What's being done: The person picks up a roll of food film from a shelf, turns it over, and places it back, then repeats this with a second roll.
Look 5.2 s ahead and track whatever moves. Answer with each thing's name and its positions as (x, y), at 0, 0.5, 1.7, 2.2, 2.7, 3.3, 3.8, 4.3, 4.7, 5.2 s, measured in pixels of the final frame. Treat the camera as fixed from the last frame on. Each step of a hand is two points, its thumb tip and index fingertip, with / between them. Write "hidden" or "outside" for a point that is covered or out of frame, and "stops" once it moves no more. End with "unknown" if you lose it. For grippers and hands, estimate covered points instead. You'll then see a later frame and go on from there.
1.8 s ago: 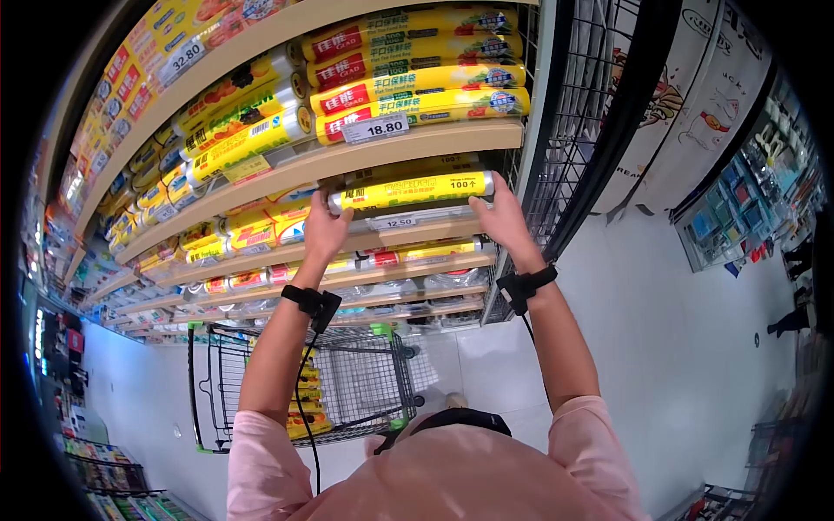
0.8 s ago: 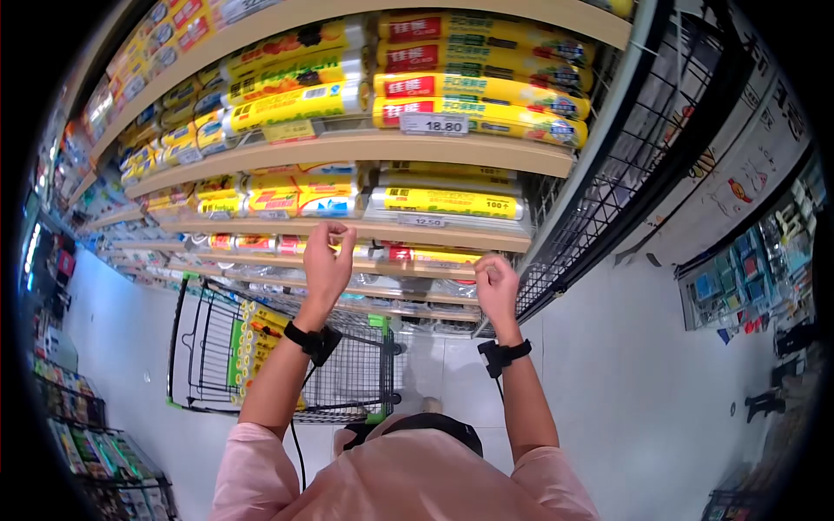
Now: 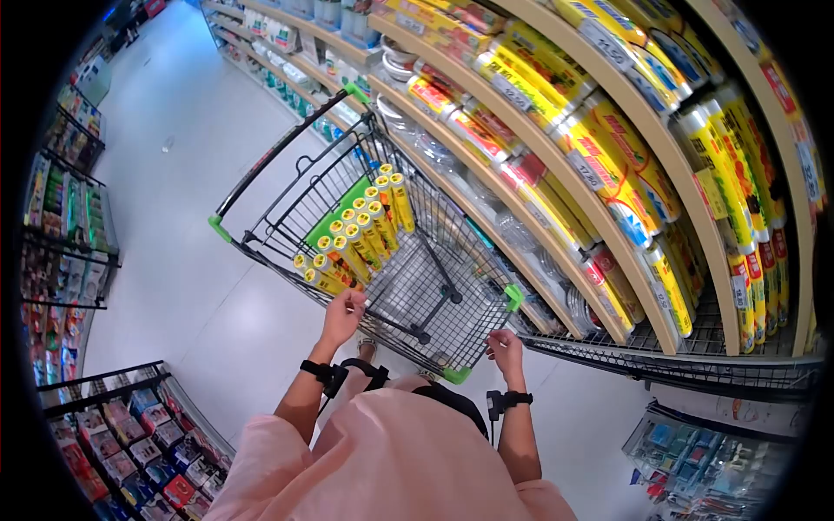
yellow food film roll: hidden hidden (376, 270) (482, 297) (559, 301) (607, 354) (627, 369) (640, 375) (620, 383) (612, 382)
left hand: (360, 304)/(362, 298) (304, 289)/(305, 286) (301, 298)/(305, 297) (443, 319)/(453, 287) (561, 338)/(557, 308) (587, 316)/(585, 314) (606, 335)/(607, 325) (611, 358)/(616, 323) (574, 343)/(579, 345) (582, 345)/(576, 353)
right hand: (490, 338)/(490, 336) (402, 283)/(400, 286) (386, 271)/(395, 256) (530, 300)/(534, 295) (586, 364)/(595, 340) (627, 388)/(633, 372) (647, 400)/(659, 381) (657, 407)/(668, 383) (625, 423)/(656, 401) (613, 423)/(636, 403)

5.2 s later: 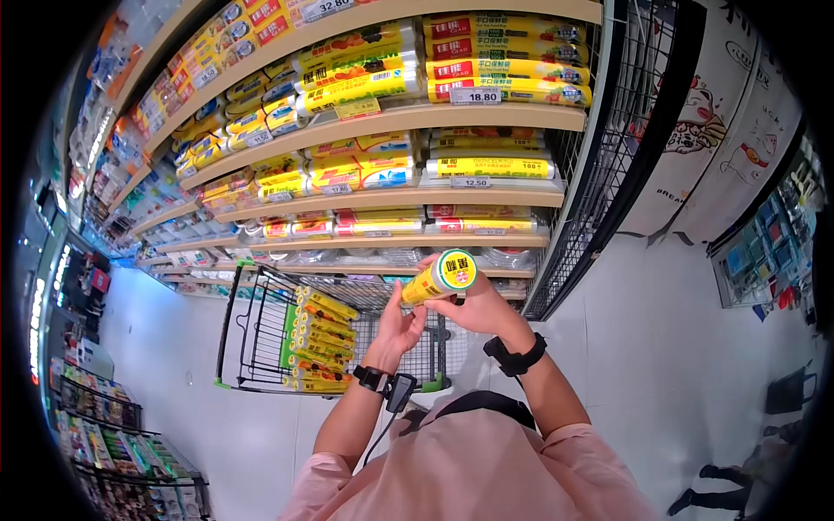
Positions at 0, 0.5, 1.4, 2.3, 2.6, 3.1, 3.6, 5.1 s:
yellow food film roll: (434, 280) (454, 260) (416, 278) (413, 295) (400, 294) (402, 299) (452, 252) (493, 165)
left hand: (394, 280)/(418, 289) (439, 302)/(415, 277) (379, 270)/(393, 251) (367, 289)/(390, 288) (365, 296)/(374, 285) (346, 294)/(360, 292) (385, 262)/(380, 251) (445, 168)/(430, 166)
right hand: (432, 307)/(426, 274) (438, 285)/(455, 246) (468, 315)/(475, 282) (470, 300)/(477, 274) (468, 290)/(470, 275) (464, 310)/(471, 287) (516, 259)/(527, 233) (543, 170)/(556, 164)

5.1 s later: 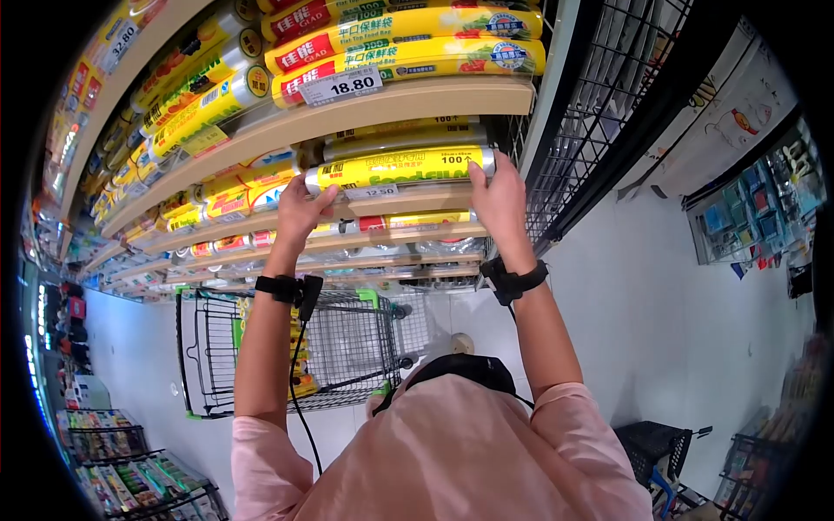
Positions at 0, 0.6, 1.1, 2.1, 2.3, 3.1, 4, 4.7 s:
yellow food film roll: (399, 168) (394, 148) (394, 133) hidden hidden hidden hidden hidden
yellow food film roll: hidden hidden hidden hidden hidden (275, 382) (303, 345) (350, 338)
left hand: (335, 182)/(321, 178) (321, 163)/(314, 167) (336, 138)/(335, 129) (290, 388)/(291, 382) (281, 400)/(278, 394) (276, 382)/(263, 376) (240, 355)/(242, 347) (265, 345)/(271, 321)
right hand: (472, 168)/(492, 154) (467, 149)/(490, 133) (448, 108)/(457, 95) (391, 346)/(389, 340) (384, 361)/(383, 355) (403, 392)/(405, 386) (389, 332)/(391, 304) (458, 324)/(450, 300)

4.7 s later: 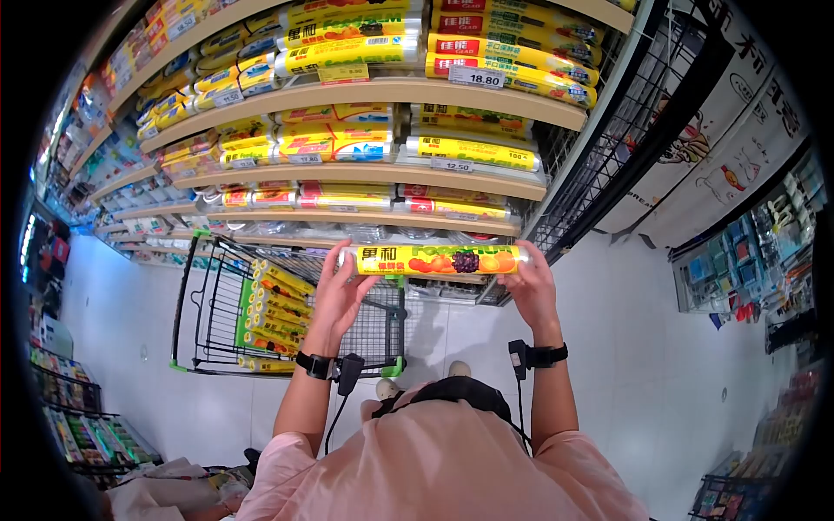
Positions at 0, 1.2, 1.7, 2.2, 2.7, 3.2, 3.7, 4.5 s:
yellow food film roll: (434, 259) (453, 243) (454, 239) (467, 237) (496, 226) (500, 196) (482, 136) (474, 119)
left hand: (346, 254)/(350, 240) (363, 241)/(364, 220) (359, 232)/(362, 216) (376, 226)/(373, 205) (410, 219)/(412, 215) (413, 189)/(403, 185) (419, 131)/(404, 127) (412, 115)/(406, 109)
right hand: (525, 257)/(517, 242) (545, 255)/(542, 231) (547, 251)/(551, 223) (551, 249)/(549, 231) (564, 242)/(569, 227) (563, 212)/(567, 194) (531, 162)/(548, 150) (521, 146)/(517, 150)

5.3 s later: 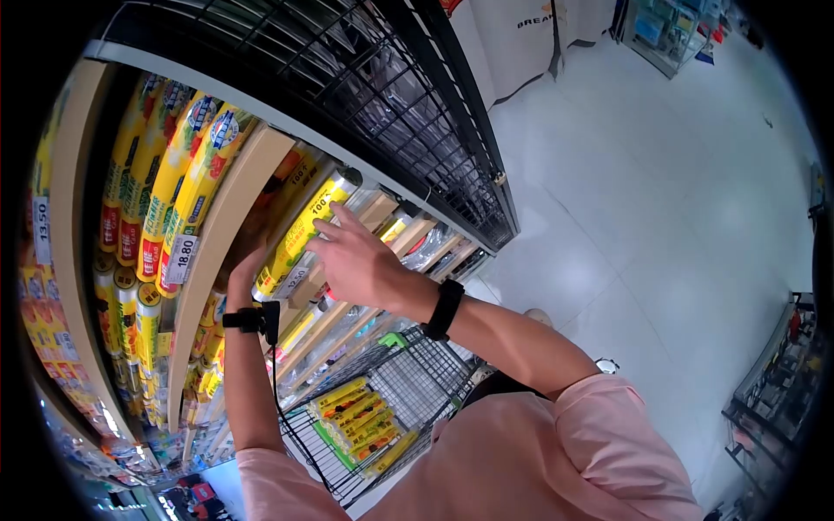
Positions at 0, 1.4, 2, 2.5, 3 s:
left hand: (265, 226)/(264, 213) (395, 397)/(386, 393) (376, 435)/(380, 434) (373, 458)/(371, 452) (352, 445)/(344, 445)
right hand: (333, 263)/(318, 244) (472, 324)/(470, 313) (459, 358)/(460, 346) (446, 391)/(448, 379) (465, 417)/(469, 407)

